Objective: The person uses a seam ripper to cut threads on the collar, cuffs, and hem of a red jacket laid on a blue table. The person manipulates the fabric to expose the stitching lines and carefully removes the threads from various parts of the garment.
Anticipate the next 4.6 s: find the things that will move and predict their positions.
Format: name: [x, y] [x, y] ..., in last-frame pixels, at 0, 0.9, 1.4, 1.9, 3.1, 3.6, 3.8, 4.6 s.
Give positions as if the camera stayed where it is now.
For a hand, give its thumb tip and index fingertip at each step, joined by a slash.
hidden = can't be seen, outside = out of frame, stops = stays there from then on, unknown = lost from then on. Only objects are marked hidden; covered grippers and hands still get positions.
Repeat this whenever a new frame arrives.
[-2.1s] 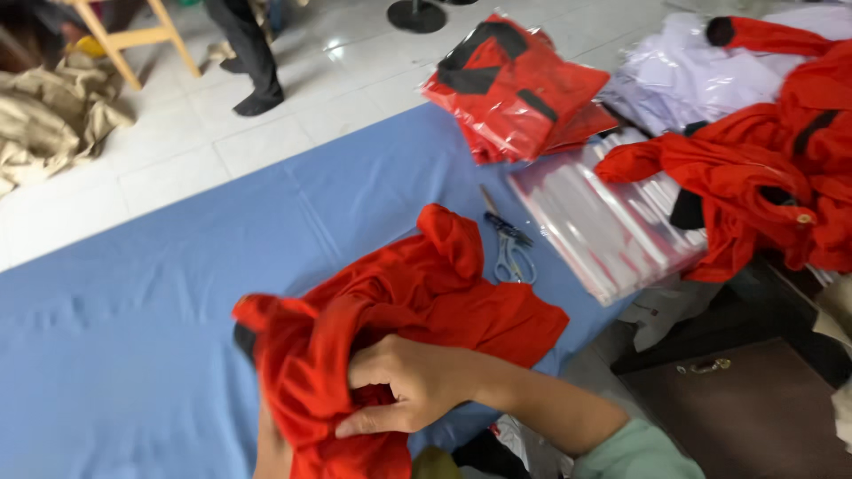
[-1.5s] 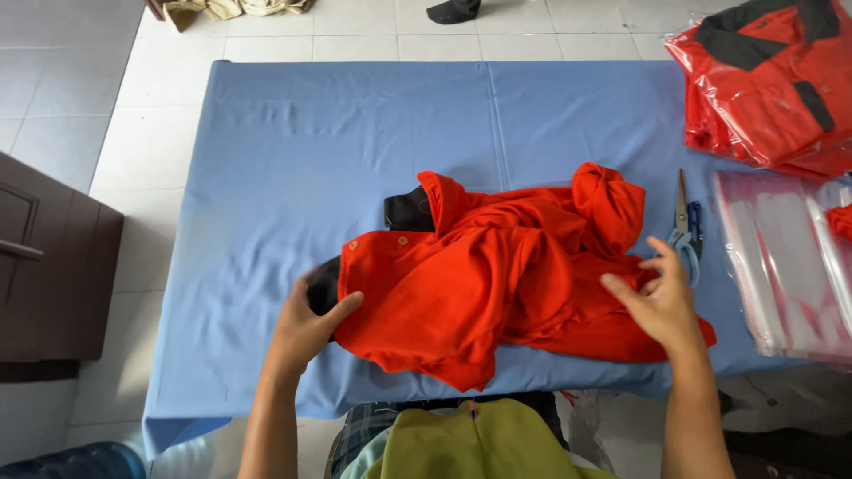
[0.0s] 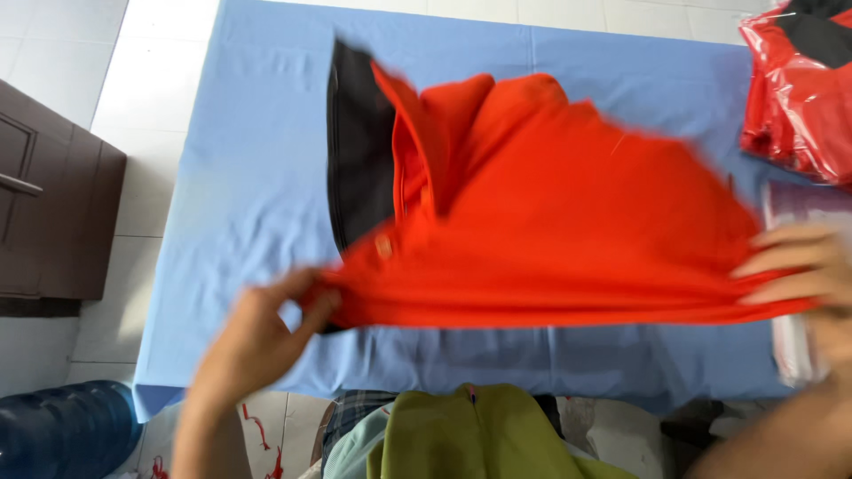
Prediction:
red jacket with black collar: [539, 213] [502, 239] [496, 238] [498, 233] [496, 235] [521, 233] [514, 232] [503, 217]
small dark thread snips: [738, 238] [738, 238] [738, 238] [760, 268] [570, 292] [484, 277] [462, 292] [449, 247]
left hand: [332, 310]/[345, 302] [340, 266]/[366, 254] [421, 288]/[417, 281] [394, 288]/[386, 272] [414, 283]/[415, 288] [400, 293]/[404, 297] [398, 291]/[405, 296] [394, 259]/[405, 262]
right hand: [752, 324]/[710, 325] [527, 300]/[553, 231] [654, 274]/[648, 260] [770, 279]/[768, 258] [570, 294]/[568, 270] [472, 285]/[477, 273] [446, 302]/[453, 290] [438, 256]/[447, 239]

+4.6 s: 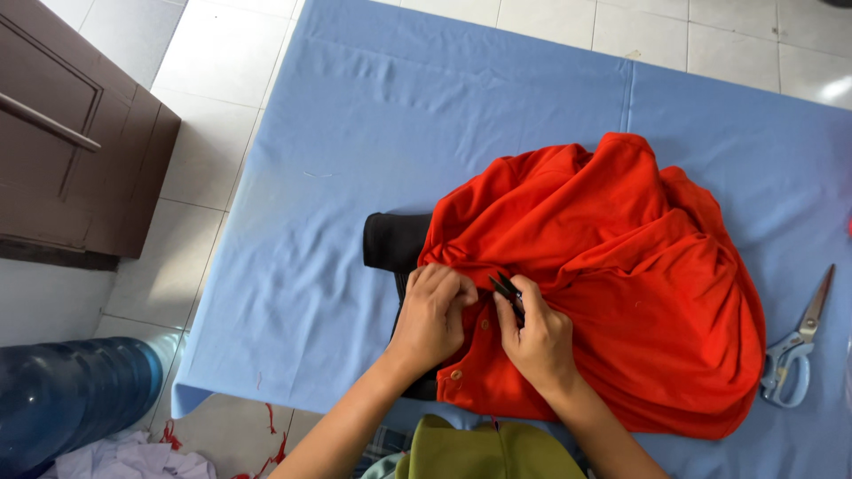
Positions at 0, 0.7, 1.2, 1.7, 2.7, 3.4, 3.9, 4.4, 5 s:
red jacket with black collar: [586, 286] [578, 288] [585, 251] [599, 250] [606, 249] [588, 243] stops
small dark thread snips: [510, 295] [668, 232] [726, 156] [600, 231] [620, 230] [570, 252] [540, 262] stops
left hand: [456, 306]/[468, 314] [453, 282]/[455, 271] [461, 223]/[465, 202] [324, 182]/[315, 156] unknown
right hand: [500, 308]/[512, 291] [640, 234]/[658, 243] [704, 154]/[736, 134] [584, 217]/[588, 213] [595, 219]/[603, 208] [550, 255]/[547, 241] [529, 275]/[536, 275] stops

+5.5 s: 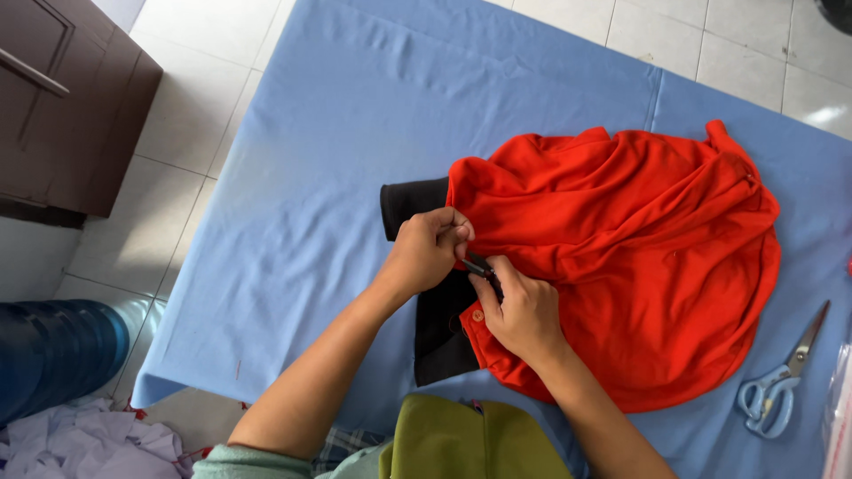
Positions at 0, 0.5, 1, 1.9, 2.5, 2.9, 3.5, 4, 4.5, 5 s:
small dark thread snips: [483, 271] [484, 275] [569, 263] [540, 260] [538, 262] [537, 260] [534, 261] [560, 285] [585, 268] [586, 270]
left hand: [463, 237]/[471, 252] [466, 241]/[475, 257] [327, 433]/[354, 397] [442, 259]/[446, 269] [448, 265]/[448, 265] [437, 257]/[442, 264] [415, 272]/[412, 282] [461, 252]/[457, 250] [467, 229]/[463, 225] [527, 249]/[525, 250]
right hand: [475, 287]/[486, 286] [479, 286]/[487, 290] [562, 265]/[559, 285] [528, 264]/[519, 288] [524, 267]/[517, 290] [523, 265]/[517, 289] [521, 266]/[514, 289] [524, 285]/[532, 262] [559, 261]/[552, 265] [556, 263]/[552, 268]

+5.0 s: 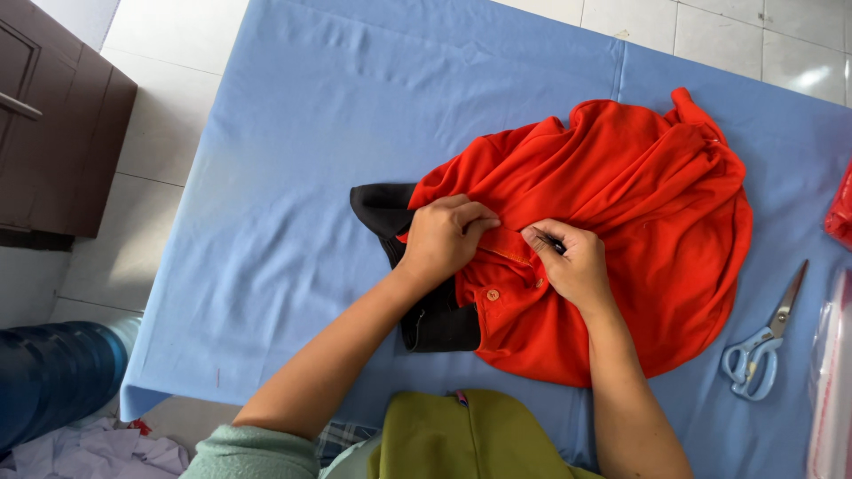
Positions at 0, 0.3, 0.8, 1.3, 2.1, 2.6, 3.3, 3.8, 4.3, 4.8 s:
small dark thread snips: [554, 243] [558, 243] [517, 258] [516, 249] [522, 238] [524, 238] [521, 237] [473, 229] [456, 230] [468, 222]
left hand: [495, 228]/[492, 229] [484, 226]/[479, 235] [483, 227]/[475, 235] [481, 230]/[476, 235] [449, 222]/[449, 228] [474, 260]/[471, 246] [434, 225]/[441, 218] [439, 225]/[429, 233] [438, 222]/[427, 231] [429, 222]/[425, 221]
right hand: [524, 239]/[521, 245] [527, 238]/[530, 237] [508, 272]/[526, 274] [510, 255]/[527, 272] [510, 246]/[520, 249] [512, 245]/[519, 251] [510, 245]/[517, 251] [461, 239]/[471, 242] [454, 246]/[469, 248] [461, 236]/[474, 245]

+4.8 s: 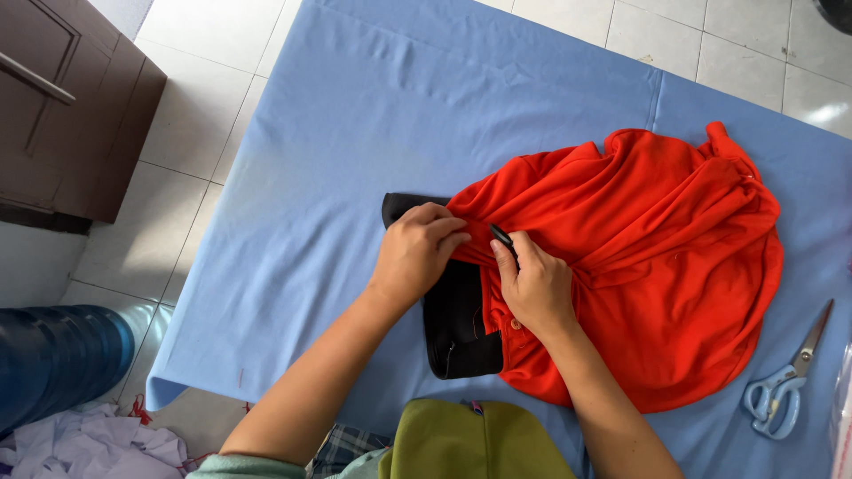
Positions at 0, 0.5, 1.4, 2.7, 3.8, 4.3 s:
small dark thread snips: [503, 239] [503, 240] [520, 217] [486, 241] [473, 240] [465, 246]
left hand: [465, 237]/[461, 235] [457, 231]/[450, 239] [407, 225]/[410, 231] [448, 245]/[439, 250] [435, 241]/[429, 247] [431, 241]/[423, 246]
right hand: [497, 253]/[507, 262] [495, 253]/[507, 260] [517, 230]/[508, 250] [477, 255]/[488, 263] [468, 256]/[484, 259] [460, 262]/[475, 265]

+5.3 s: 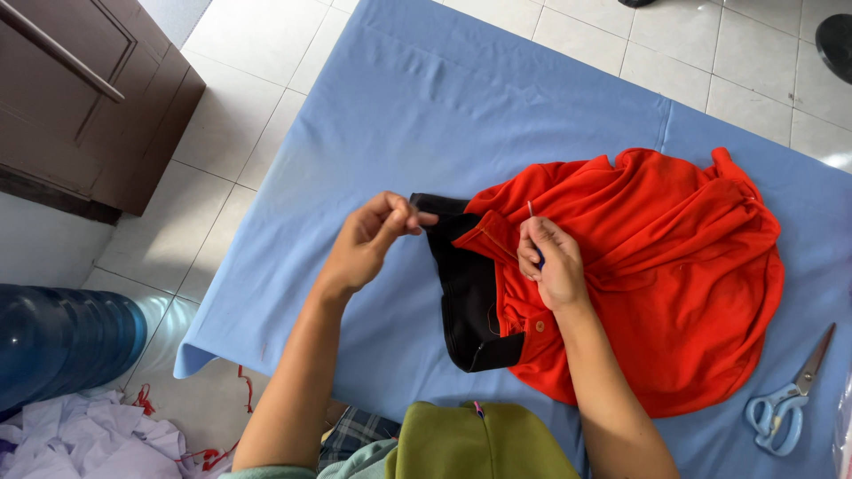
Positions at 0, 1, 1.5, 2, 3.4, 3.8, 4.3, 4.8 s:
red jacket with black collar: [615, 279] [633, 277] [628, 281] [630, 272] [612, 260] stops
small dark thread snips: [535, 237] [622, 190] [626, 152] [606, 250] [606, 216] [615, 231] [538, 267] [530, 257]
left hand: [407, 217]/[415, 225] [262, 217]/[269, 214] unknown
right hand: [535, 228]/[523, 245] [604, 183]/[598, 198] [606, 145]/[613, 177] [564, 246]/[577, 235] [589, 211]/[601, 180] [596, 236]/[594, 213] [526, 274]/[535, 275] [523, 264]/[535, 266]

